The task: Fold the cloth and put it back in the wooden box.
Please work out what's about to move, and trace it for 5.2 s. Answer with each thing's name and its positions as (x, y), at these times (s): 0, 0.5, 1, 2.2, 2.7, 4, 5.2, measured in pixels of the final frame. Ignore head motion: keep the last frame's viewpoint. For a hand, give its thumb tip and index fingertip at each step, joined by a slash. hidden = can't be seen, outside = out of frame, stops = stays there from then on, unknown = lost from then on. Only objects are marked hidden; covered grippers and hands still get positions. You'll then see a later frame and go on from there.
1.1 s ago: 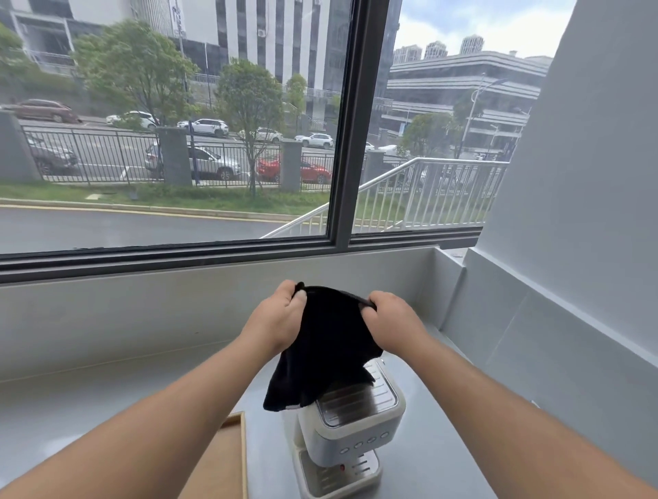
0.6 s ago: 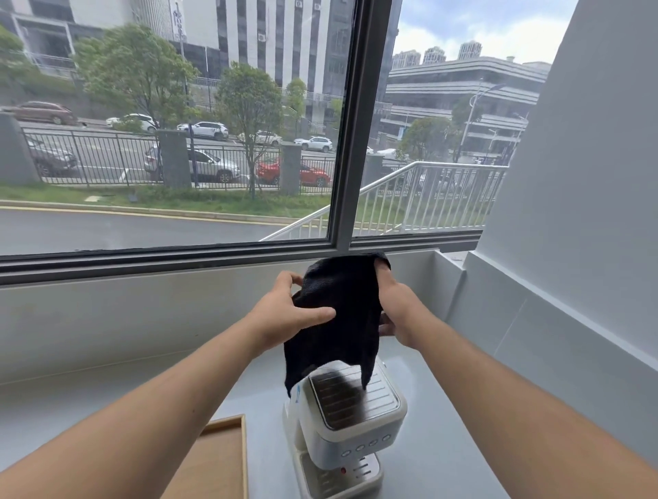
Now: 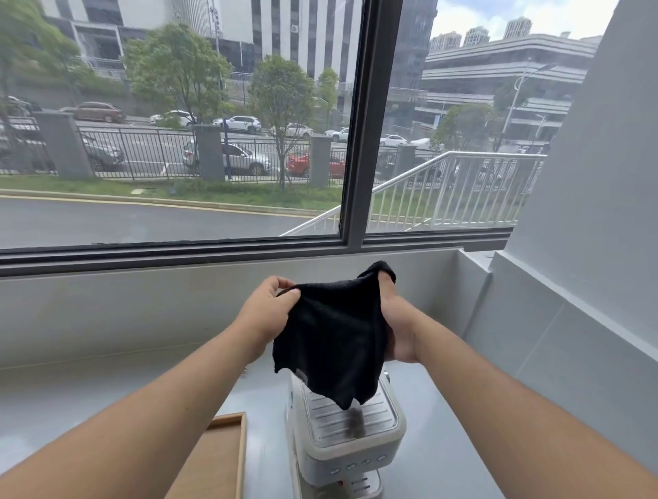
dark navy cloth: (334, 337) (335, 332) (337, 327) (335, 331) (351, 316) (306, 297) (198, 373)
left hand: (294, 288)/(296, 289) (294, 288)/(295, 286) (292, 301)/(294, 283) (282, 289)/(273, 296) (327, 281)/(320, 287) (288, 290)/(292, 296) (183, 369)/(175, 362)
right hand: (378, 267)/(343, 313) (386, 319)/(379, 297) (385, 301)/(376, 273) (384, 280)/(385, 296) (368, 272)/(366, 284) (314, 273)/(302, 265) (221, 371)/(218, 350)

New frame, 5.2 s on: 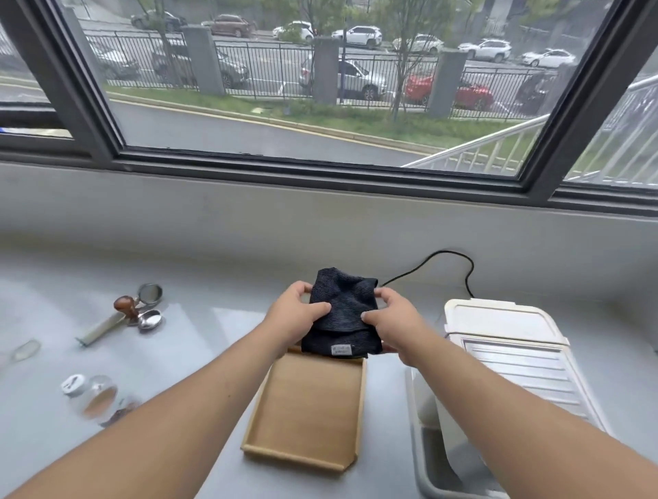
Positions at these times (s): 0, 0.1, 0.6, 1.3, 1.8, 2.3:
dark navy cloth: (342, 313) (335, 326) (318, 370) (313, 386) (312, 391) (311, 397)
left hand: (329, 305)/(321, 295) (321, 318)/(314, 308) (306, 361)/(300, 352) (300, 376)/(294, 371) (299, 379)/(293, 370) (296, 385)/(288, 374)
right hand: (365, 317)/(363, 293) (358, 330)/(356, 306) (341, 374)/(335, 354) (332, 388)/(330, 369) (331, 392)/(331, 373) (328, 396)/(335, 384)

